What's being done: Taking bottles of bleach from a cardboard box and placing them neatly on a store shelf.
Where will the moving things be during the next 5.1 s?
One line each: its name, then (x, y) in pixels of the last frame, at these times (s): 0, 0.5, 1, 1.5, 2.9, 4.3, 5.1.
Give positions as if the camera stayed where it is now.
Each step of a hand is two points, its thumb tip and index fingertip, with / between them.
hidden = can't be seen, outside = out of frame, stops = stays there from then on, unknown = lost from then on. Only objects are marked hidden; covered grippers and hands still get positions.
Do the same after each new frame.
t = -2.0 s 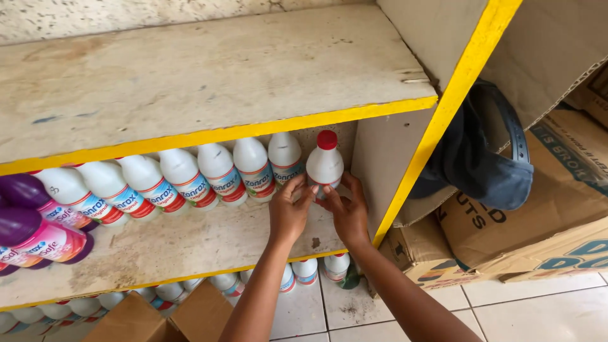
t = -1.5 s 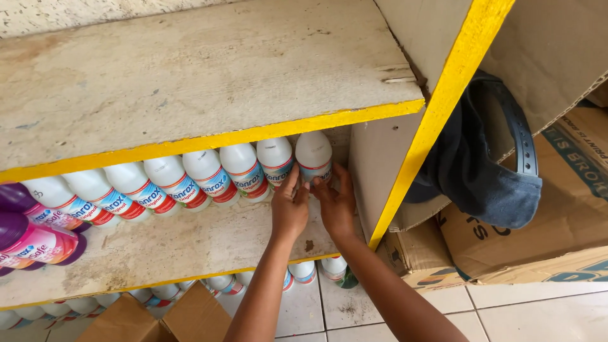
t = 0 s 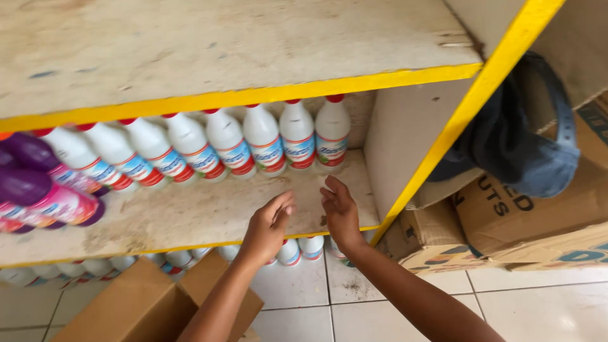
white bleach bottle with red cap: hidden hidden outside outside outside (66, 190) (64, 183)
left hand: (290, 207)/(289, 191) (160, 325)/(168, 309) outside outside outside (83, 244)/(73, 221) (90, 238)/(75, 218)
right hand: (326, 201)/(329, 178) (195, 332)/(183, 317) outside outside outside/(43, 326) (94, 232)/(104, 204) (102, 231)/(105, 202)

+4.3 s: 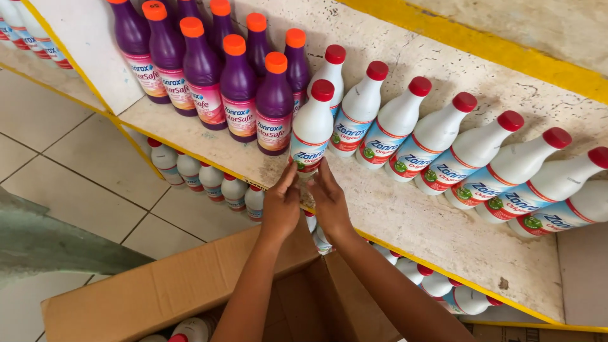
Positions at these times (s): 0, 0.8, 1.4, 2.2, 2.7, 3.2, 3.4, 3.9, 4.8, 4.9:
white bleach bottle with red cap: outside outside outside outside (267, 333) (299, 267) (324, 227) (348, 165) (342, 146) (342, 144)
left hand: (294, 187)/(295, 160) (298, 183)/(292, 158) outside/(233, 332) outside outside/(251, 319) (279, 277)/(282, 251) (301, 232)/(302, 221) (322, 186)/(322, 170) (321, 189)/(318, 162) (323, 193)/(318, 162)
right hand: (310, 182)/(321, 157) (314, 183)/(319, 155) outside/(268, 320) outside outside/(261, 316) (313, 298)/(299, 243) (334, 259)/(327, 210) (347, 191)/(355, 156) (340, 173)/(360, 143) (340, 182)/(355, 152)

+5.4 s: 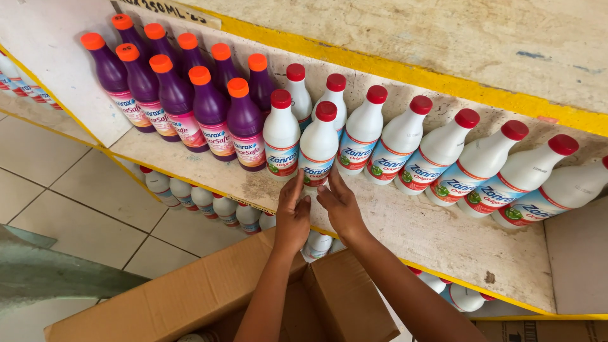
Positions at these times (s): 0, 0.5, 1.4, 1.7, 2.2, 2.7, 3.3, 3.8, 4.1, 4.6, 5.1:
white bleach bottle with red cap: outside outside outside outside (243, 315) (325, 225) (362, 162) (353, 155) (352, 150) (355, 148) (361, 150)
left hand: (307, 199)/(302, 168) (270, 237)/(269, 222) outside outside outside/(224, 329) (315, 246)/(304, 222) (345, 185)/(338, 168) (339, 186)/(333, 168) (339, 188)/(332, 165) (341, 193)/(333, 167) (264, 261)/(259, 246)
right hand: (321, 188)/(332, 162) (309, 216)/(314, 187) outside/(229, 331) outside/(226, 336) outside/(237, 310) (339, 263)/(332, 225) (358, 189)/(367, 163) (345, 180)/(365, 153) (340, 175)/(363, 151) (343, 179)/(370, 151) (312, 250)/(321, 227)

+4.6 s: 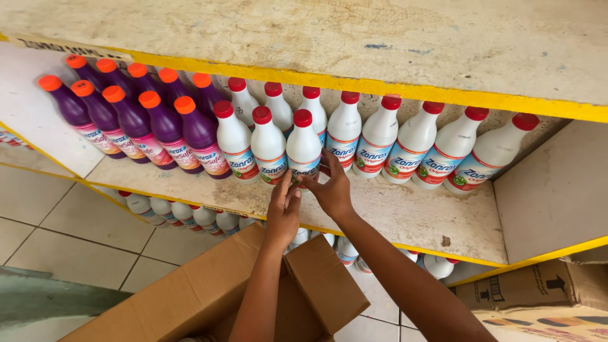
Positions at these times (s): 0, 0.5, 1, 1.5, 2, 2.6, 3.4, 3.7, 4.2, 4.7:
white bleach bottle with red cap: (201, 340) (201, 340) (201, 340) outside outside (228, 276) (346, 184) (362, 181) (341, 165) (330, 159)
left hand: (298, 192)/(289, 169) (231, 268)/(226, 255) outside outside outside (210, 314)/(206, 307) (362, 230)/(331, 192) (372, 212)/(347, 172) (360, 191)/(334, 160) (335, 194)/(320, 184)
right hand: (298, 179)/(322, 149) (276, 251)/(283, 228) outside/(220, 319) outside/(209, 332) outside/(202, 334) (234, 313)/(238, 273) (364, 223)/(367, 196) (372, 209)/(374, 191) (356, 193)/(362, 166) (341, 193)/(349, 167)

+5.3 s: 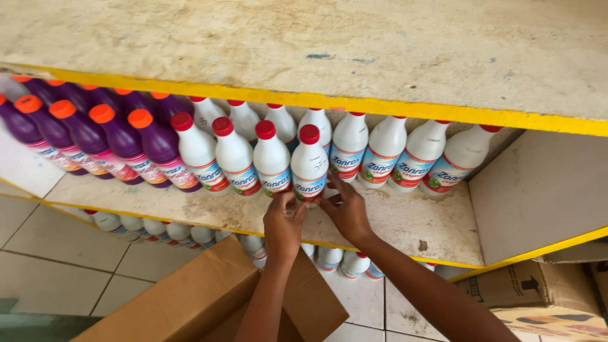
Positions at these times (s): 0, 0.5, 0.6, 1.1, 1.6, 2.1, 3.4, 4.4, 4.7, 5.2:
white bleach bottle with red cap: hidden outside outside outside outside outside (258, 284) (345, 174) (341, 166) (343, 164)
left hand: (304, 202)/(292, 193) (168, 336)/(163, 334) outside outside outside outside (260, 324)/(264, 268) (335, 209)/(327, 191) (334, 208)/(326, 185) (337, 212)/(328, 186)
right hand: (317, 201)/(328, 170) (241, 318)/(239, 295) (234, 330)/(230, 307) outside outside outside (282, 320)/(269, 263) (343, 207)/(353, 173) (342, 201)/(352, 167) (340, 198)/(354, 167)

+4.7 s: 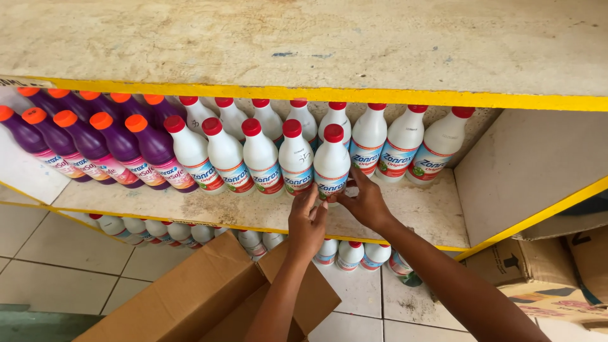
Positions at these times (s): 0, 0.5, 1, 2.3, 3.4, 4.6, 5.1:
white bleach bottle with red cap: hidden hidden hidden outside outside (241, 294) (322, 234)
left hand: (326, 205)/(317, 183) (328, 208)/(319, 183) (233, 290)/(229, 264) outside outside (226, 333)/(222, 297) (321, 296)/(293, 247)
right hand: (333, 197)/(342, 164) (332, 195)/(344, 164) (284, 273)/(290, 254) outside outside/(210, 335) (253, 321)/(244, 284) (313, 270)/(325, 222)

